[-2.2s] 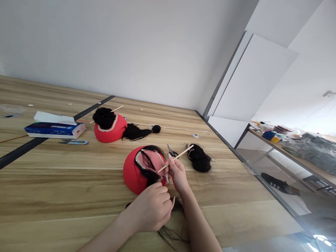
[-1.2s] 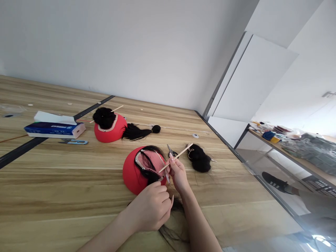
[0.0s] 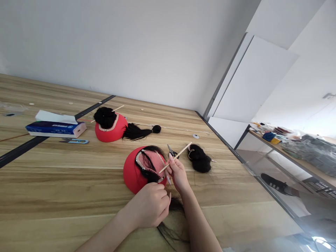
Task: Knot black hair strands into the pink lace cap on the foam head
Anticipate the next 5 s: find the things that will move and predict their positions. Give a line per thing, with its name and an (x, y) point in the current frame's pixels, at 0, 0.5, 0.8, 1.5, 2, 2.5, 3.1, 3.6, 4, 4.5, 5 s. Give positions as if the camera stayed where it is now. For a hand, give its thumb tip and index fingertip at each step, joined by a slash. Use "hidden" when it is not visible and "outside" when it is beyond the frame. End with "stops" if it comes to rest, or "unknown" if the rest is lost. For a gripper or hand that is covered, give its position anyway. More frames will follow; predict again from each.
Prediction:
wooden-handled hook needle: (175, 157) (175, 158) (177, 158) (182, 158) (186, 156) (194, 140) (225, 136) (198, 204) (168, 152) (140, 152) (168, 149)
long loose lock of black hair: (162, 228) (162, 229) (164, 231) (165, 230) (167, 228) (163, 225) (143, 226) (143, 225) (142, 227) stops
right hand: (171, 157)/(170, 166) (170, 157)/(170, 167) (171, 156)/(169, 166) (177, 155)/(173, 162) (183, 154)/(178, 160) (193, 135)/(187, 142) (198, 143)/(193, 150) (181, 183)/(184, 196) (145, 144)/(148, 151) (134, 144)/(134, 150) (161, 143)/(162, 150)

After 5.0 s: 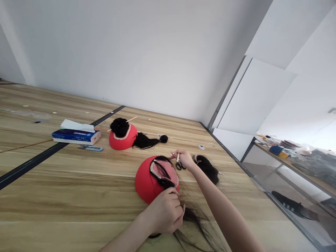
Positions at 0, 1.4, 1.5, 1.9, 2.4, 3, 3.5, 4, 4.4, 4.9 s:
wooden-handled hook needle: (178, 158) (230, 214) (223, 196) (213, 179) (203, 195) (201, 179) (200, 180) (202, 181) (203, 183) (204, 184)
long loose lock of black hair: (155, 235) (157, 207) (158, 204) (161, 208) (171, 211) (176, 213) stops
left hand: (184, 211)/(179, 216) (155, 167)/(151, 183) (154, 163)/(151, 181) (163, 177)/(162, 192) (173, 192)/(174, 203) (178, 197)/(175, 208) stops
right hand: (171, 153)/(172, 159) (214, 196)/(213, 197) (216, 188)/(217, 187) (205, 159)/(194, 161) (190, 173)/(181, 182) (185, 173)/(184, 182) (180, 175)/(180, 181) (179, 174)/(178, 181) stops

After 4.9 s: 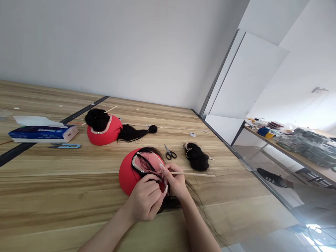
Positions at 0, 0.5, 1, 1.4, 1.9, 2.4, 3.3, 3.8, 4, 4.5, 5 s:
wooden-handled hook needle: (190, 174) (186, 170) (179, 162) stops
long loose lock of black hair: (160, 210) (160, 210) (157, 208) (147, 197) (135, 194) (53, 243) outside (160, 247) (147, 227) (165, 225) (163, 219)
left hand: (162, 193)/(159, 205) (161, 193)/(160, 204) (159, 190)/(162, 199) (128, 157)/(134, 171) (108, 151)/(104, 168) (75, 148)/(74, 161) (164, 203)/(163, 210) (158, 206)/(157, 218) (137, 184)/(134, 200) (153, 177)/(149, 190) (150, 179)/(152, 182)
right hand: (162, 167)/(162, 175) (165, 165)/(162, 173) (174, 160)/(168, 168) stops

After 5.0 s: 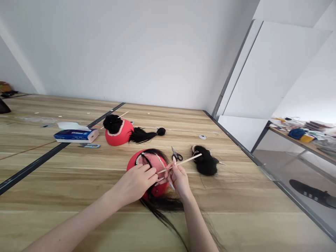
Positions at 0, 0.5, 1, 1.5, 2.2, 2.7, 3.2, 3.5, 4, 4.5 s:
long loose lock of black hair: (160, 217) (160, 218) (171, 220) (168, 249) outside outside outside outside outside outside
left hand: (151, 178)/(153, 181) (152, 180)/(154, 181) (156, 214)/(152, 221) (156, 216)/(151, 229) (159, 206)/(155, 218) (161, 205)/(156, 218) (161, 207)/(155, 219) (161, 206)/(155, 219) (162, 205)/(154, 221) (159, 206)/(151, 222)
right hand: (174, 162)/(167, 169) (173, 161)/(167, 169) (173, 162)/(167, 169) (171, 163)/(167, 169) (172, 162)/(168, 168) (171, 160)/(168, 168) (171, 159)/(168, 167) (171, 159)/(168, 167) (171, 160)/(168, 167) (166, 164)/(167, 165)

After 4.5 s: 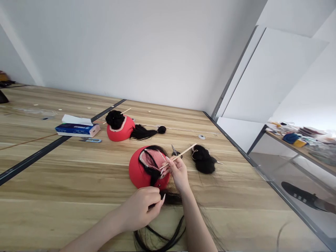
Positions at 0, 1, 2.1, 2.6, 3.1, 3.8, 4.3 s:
long loose lock of black hair: (158, 246) (158, 246) (171, 249) (177, 249) (154, 251) (148, 249) (147, 251)
left hand: (161, 199)/(153, 212) (160, 205)/(153, 218) (165, 219)/(157, 235) (166, 225)/(158, 240) (156, 209)/(148, 224) (156, 213)/(147, 228) (154, 219)/(145, 234)
right hand: (168, 160)/(169, 161) (168, 159)/(166, 163) (170, 161)/(169, 164) (171, 161)/(168, 165) (170, 160)/(168, 165) (170, 160)/(171, 166) (175, 159)/(172, 165)

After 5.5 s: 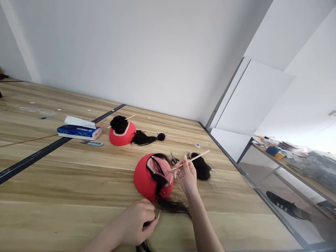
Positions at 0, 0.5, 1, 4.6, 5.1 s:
wooden-handled hook needle: (191, 160) (206, 157) (241, 161) (163, 154) (212, 183)
long loose lock of black hair: (144, 245) (151, 242) (172, 230) (120, 228) (176, 160)
left hand: (154, 220)/(148, 230) (162, 200)/(157, 215) (182, 182)/(172, 188) (125, 204)/(121, 222) (145, 143)/(149, 152)
right hand: (185, 159)/(183, 164) (197, 154)/(193, 160) (230, 156)/(223, 162) (158, 153)/(158, 154) (177, 150)/(177, 142)

